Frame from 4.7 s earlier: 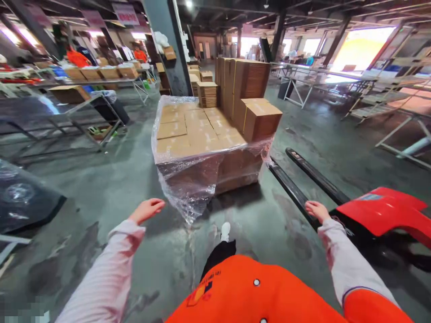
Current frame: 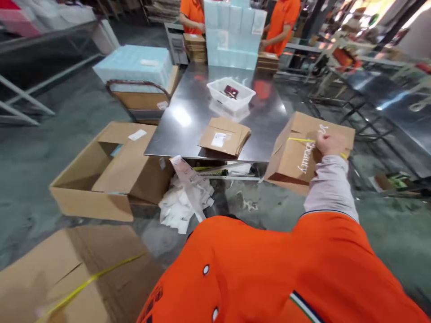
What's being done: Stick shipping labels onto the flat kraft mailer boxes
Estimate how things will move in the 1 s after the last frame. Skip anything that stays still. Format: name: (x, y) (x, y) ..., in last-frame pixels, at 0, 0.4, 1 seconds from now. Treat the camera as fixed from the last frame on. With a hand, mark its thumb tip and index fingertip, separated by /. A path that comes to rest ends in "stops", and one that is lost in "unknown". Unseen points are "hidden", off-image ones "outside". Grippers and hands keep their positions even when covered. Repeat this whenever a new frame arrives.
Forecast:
strapped bundle of flat kraft boxes: (306, 154) (291, 140) (270, 120)

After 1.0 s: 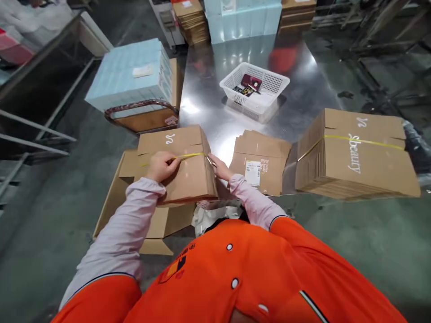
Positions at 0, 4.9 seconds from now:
left hand: (177, 158)/(172, 165) (280, 125)/(280, 113)

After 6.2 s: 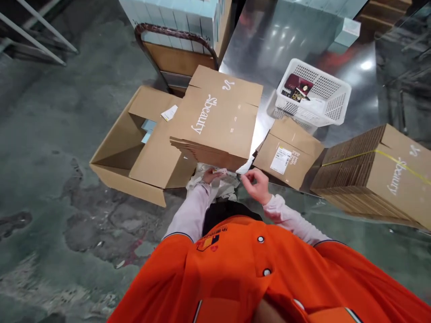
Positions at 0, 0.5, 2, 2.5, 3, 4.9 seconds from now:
strip of shipping labels: (217, 175) (220, 181) hidden (204, 116) (217, 170) (221, 122)
flat kraft mailer box: (218, 111) (218, 111) (217, 112) (299, 116) (296, 159) hidden
flat kraft mailer box: hidden hidden hidden (227, 113) (227, 113) (305, 139)
left hand: (223, 171)/(222, 173) (222, 185)/(220, 182) unknown
right hand: (241, 176)/(243, 177) (220, 187)/(225, 189) (236, 135)/(245, 122) (324, 155)/(338, 144) (218, 172)/(222, 157) (288, 161)/(308, 146)

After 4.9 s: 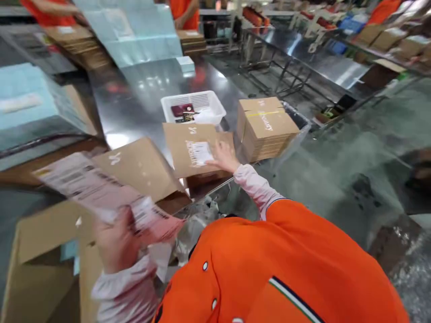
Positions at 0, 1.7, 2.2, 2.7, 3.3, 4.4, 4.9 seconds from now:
strip of shipping labels: (108, 196) hidden (98, 199) (151, 229) (153, 224) (109, 196) (152, 237)
flat kraft mailer box: (197, 148) (199, 161) hidden hidden hidden hidden hidden
flat kraft mailer box: (138, 170) (127, 182) (187, 152) (192, 163) (192, 163) hidden hidden
flat kraft mailer box: hidden hidden (135, 181) (135, 181) (135, 181) (189, 158) (198, 163)
right hand: (202, 168)/(206, 149) (152, 184)/(160, 175) (197, 162)/(205, 147) (135, 221)/(136, 212) (120, 178)/(120, 166) (199, 160)/(206, 145) (139, 224)/(139, 215)

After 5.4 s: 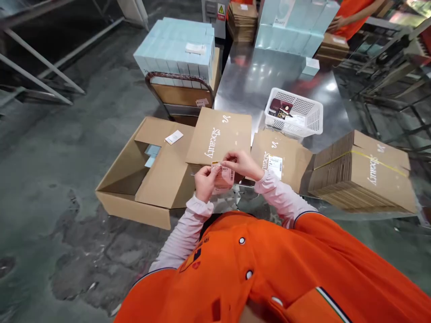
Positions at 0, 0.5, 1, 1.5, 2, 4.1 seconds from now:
strip of shipping labels: (223, 177) (222, 162) (214, 181) (218, 187) (217, 178) (201, 150)
left hand: (220, 167)/(218, 173) (225, 174)/(222, 171) (205, 169)/(202, 164) (213, 181)/(213, 174) (211, 170)/(209, 172) (200, 134)/(199, 138)
right hand: (221, 164)/(224, 165) (219, 136)/(225, 137) (214, 171)/(217, 168) (219, 181)/(218, 177) (220, 176)/(223, 175) (241, 151)/(248, 147)

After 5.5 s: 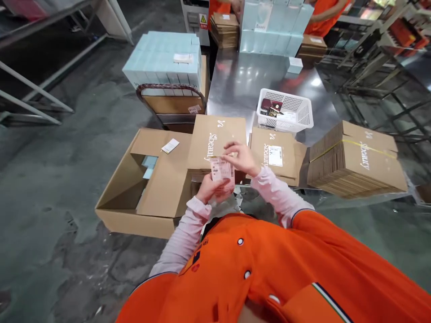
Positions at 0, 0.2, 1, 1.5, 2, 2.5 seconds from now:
strip of shipping labels: (222, 173) (220, 169) (200, 161) (224, 149) (230, 181) (221, 168)
flat kraft mailer box: (217, 141) (217, 141) (219, 140) (276, 148) (273, 154) (273, 154)
left hand: (229, 180)/(225, 174) (225, 179)/(223, 176) (197, 143)/(196, 146) (228, 162)/(223, 152) (228, 171)/(226, 171) (227, 176)/(225, 174)
right hand: (220, 155)/(222, 155) (221, 135)/(223, 134) (235, 151)/(245, 147) (272, 162)/(278, 152) (229, 170)/(228, 170) (220, 141)/(222, 138)

